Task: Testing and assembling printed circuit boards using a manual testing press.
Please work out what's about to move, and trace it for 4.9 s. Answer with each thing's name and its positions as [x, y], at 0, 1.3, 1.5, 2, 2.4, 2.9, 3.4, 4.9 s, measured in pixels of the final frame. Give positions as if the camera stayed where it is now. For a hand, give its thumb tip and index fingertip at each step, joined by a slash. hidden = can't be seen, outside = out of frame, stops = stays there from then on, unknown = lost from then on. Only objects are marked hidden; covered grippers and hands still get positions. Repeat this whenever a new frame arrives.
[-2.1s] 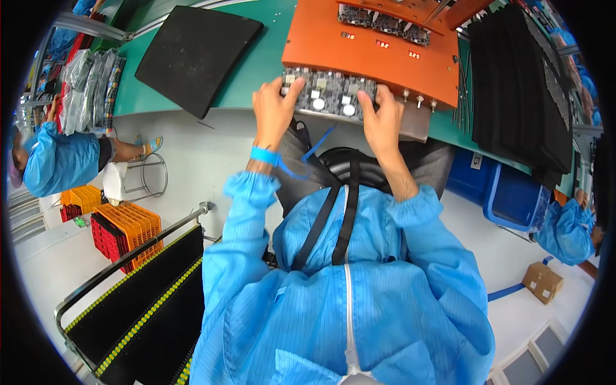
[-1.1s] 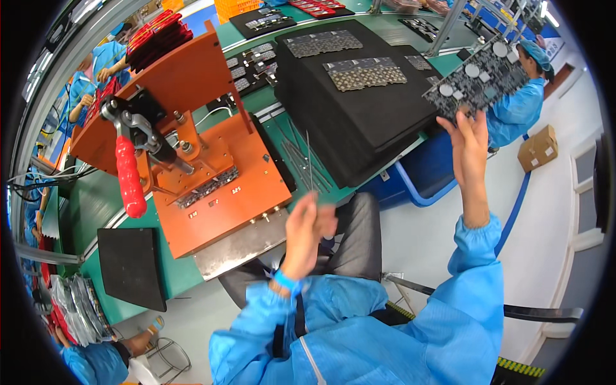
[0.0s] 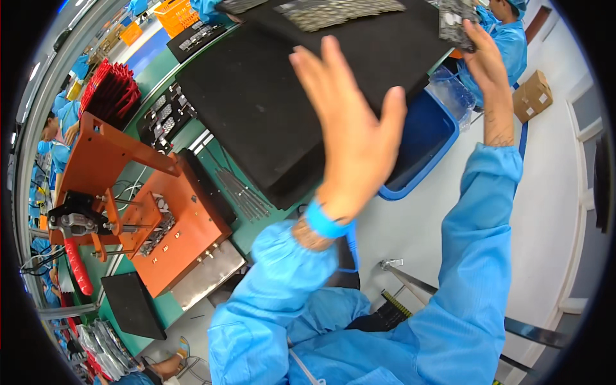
circuit board panel: [456, 21] hidden hidden hidden hidden [225, 72] stops
circuit board panel: hidden hidden hidden hidden hidden outside [209, 356] [193, 314]
circuit board panel: hidden hidden hidden hidden hidden hidden [201, 323] [198, 236]
red-handled press lever: [79, 267] [79, 267] [79, 267] [79, 267] [79, 267] [79, 267] [79, 267] [39, 231]
left hand: [395, 99]/[325, 44] [237, 308]/[232, 301] [249, 370]/[243, 373] outside [247, 354]/[246, 355] outside [223, 352]/[210, 345] [210, 331]/[197, 320]
right hand: [468, 22]/[457, 15] [169, 168]/[142, 161] outside outside outside outside [220, 335]/[194, 319] [44, 226]/[28, 226]

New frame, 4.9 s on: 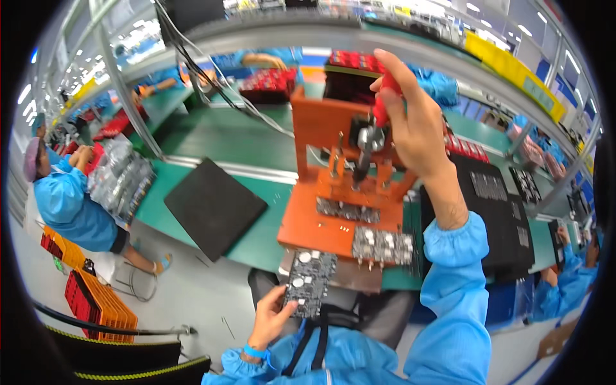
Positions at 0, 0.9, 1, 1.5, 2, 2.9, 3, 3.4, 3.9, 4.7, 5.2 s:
circuit board panel: [347, 211] [350, 202] [349, 202] [292, 265] [303, 284] [147, 324] [143, 335] [163, 329] [186, 295] [275, 298] [298, 252]
circuit board panel: [310, 282] [393, 266] [402, 261] [344, 206] [340, 199] [340, 200] [339, 203] [346, 207] stops
red-handled press lever: [387, 96] hidden hidden hidden hidden hidden hidden hidden hidden [383, 115] [384, 166]
left hand: [297, 304]/[294, 287] [321, 197]/[318, 197] [324, 200]/[323, 197] [264, 281]/[260, 274] [279, 304]/[277, 295] [155, 348]/[152, 343] [153, 357]/[149, 351] [167, 351]/[164, 345] [184, 331]/[180, 326] [236, 291]/[234, 280] [283, 239]/[276, 213]
right hand: [377, 97]/[370, 69] [392, 287]/[388, 256] [407, 283]/[402, 258] [351, 224]/[344, 201] [350, 213]/[343, 192] [363, 200]/[356, 180] [361, 200]/[353, 179] [388, 212]/[383, 192] [377, 230]/[366, 213] [374, 92]/[364, 91] [312, 247]/[314, 235]

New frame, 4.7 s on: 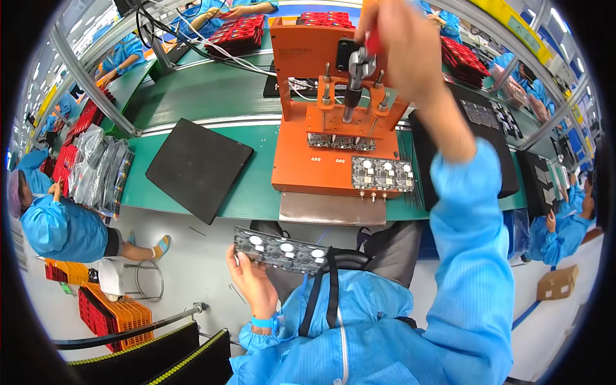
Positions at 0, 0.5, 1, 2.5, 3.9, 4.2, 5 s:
circuit board panel: [479, 115] [479, 115] [479, 115] [479, 115] [479, 115] [477, 114] [511, 149]
circuit board panel: [281, 251] [298, 195] [310, 207] [327, 207] [491, 150] [493, 146] [520, 175]
red-handled press lever: [372, 40] [371, 85] stops
black foam sheet: [484, 140] [484, 140] [484, 140] [484, 140] [484, 140] [483, 144] [513, 170]
left hand: [241, 252]/[236, 242] [279, 184]/[268, 157] [277, 210]/[274, 205] [301, 229]/[288, 209] [478, 196]/[472, 158] [477, 188]/[474, 160] [462, 199]/[471, 181]
right hand: [364, 15]/[352, 16] [311, 188]/[312, 175] [338, 214]/[346, 206] [356, 224]/[359, 223] [512, 177]/[517, 171] [516, 172]/[511, 166] [522, 191]/[520, 189]

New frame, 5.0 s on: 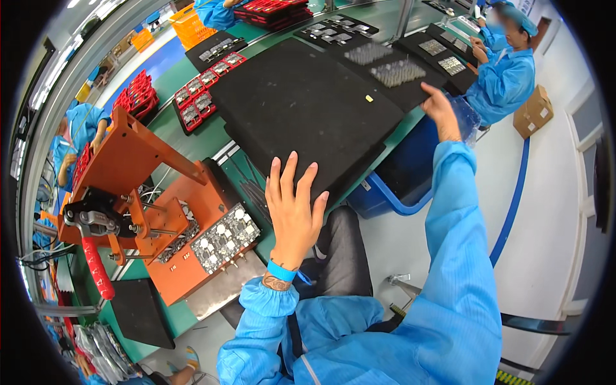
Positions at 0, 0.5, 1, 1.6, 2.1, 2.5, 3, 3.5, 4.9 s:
circuit board panel: [179, 241] [179, 241] [179, 241] [156, 250] [183, 325] [200, 320] [204, 320] [200, 342] [204, 306]
circuit board panel: [225, 238] [225, 238] [225, 238] [222, 235] [181, 248] [167, 237] [170, 235] [171, 244] [171, 244]
red-handled press lever: [97, 268] [97, 268] [61, 170] hidden hidden hidden hidden hidden [94, 271]
left hand: [316, 194]/[308, 168] [310, 264]/[300, 243] [181, 292]/[177, 288] [150, 259]/[150, 254] [190, 347]/[187, 344] [206, 342]/[202, 339] [209, 341]/[205, 336] [194, 350]/[194, 343] [198, 314]/[192, 312]
right hand: [415, 84]/[412, 83] [300, 224]/[291, 210] [42, 165]/[44, 157] [242, 248]/[214, 230] [202, 257]/[176, 249] [182, 246]/[162, 234] [182, 242]/[164, 230] [125, 242]/[112, 233] [226, 296]/[223, 284]

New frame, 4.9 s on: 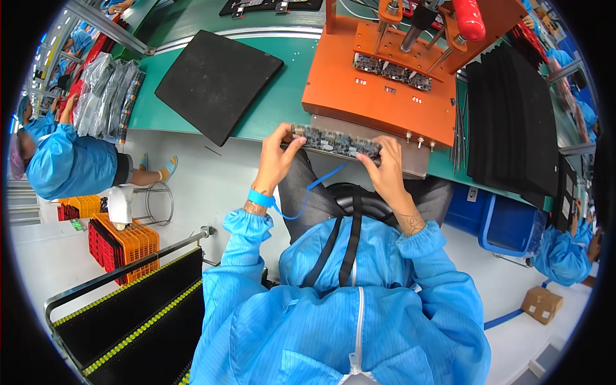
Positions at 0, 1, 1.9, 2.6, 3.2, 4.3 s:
circuit board panel: [335, 142] [325, 156] [449, 211] [578, 156] [537, 89] [537, 89]
left hand: [303, 140]/[300, 133] [295, 151]/[304, 142] [444, 212]/[442, 211] [474, 154]/[473, 137] [366, 177]/[368, 166] [239, 250]/[237, 246]
right hand: [361, 157]/[371, 146] [363, 175]/[365, 173] [442, 239]/[443, 217] [565, 174]/[571, 162] [528, 89]/[525, 55] [267, 265]/[229, 272]

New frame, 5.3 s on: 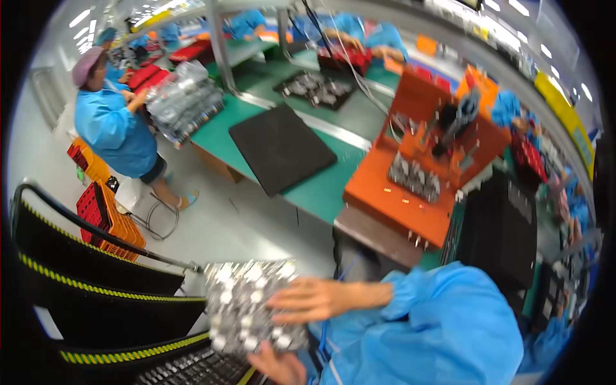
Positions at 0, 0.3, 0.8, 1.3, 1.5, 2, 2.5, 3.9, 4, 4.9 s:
circuit board panel: [414, 178] [414, 178] [414, 178] [414, 178] [414, 178] [410, 181] [346, 211] [365, 248] [363, 247] [343, 250]
circuit board panel: [231, 308] [315, 294] [350, 233] [344, 243] [374, 242] [449, 232] [416, 188] [406, 179] [406, 179] [415, 183]
circuit board panel: [277, 303] [348, 280] [385, 249] [422, 226] stops
left hand: [278, 340]/[251, 329] [311, 301]/[306, 283] [341, 233]/[351, 241] [340, 247]/[341, 232] [359, 240]/[368, 215] [391, 175]/[385, 169] [312, 228]/[305, 220] [331, 257]/[327, 247] [329, 257]/[325, 247] [336, 248]/[334, 247]
right hand: [298, 313]/[278, 316] [377, 268]/[370, 251] [423, 226]/[412, 246] [437, 213]/[445, 209] [390, 259]/[386, 225] [448, 256]/[448, 235] [420, 210]/[421, 188] [410, 195]/[411, 175] [410, 196]/[411, 176] [475, 59]/[466, 66]

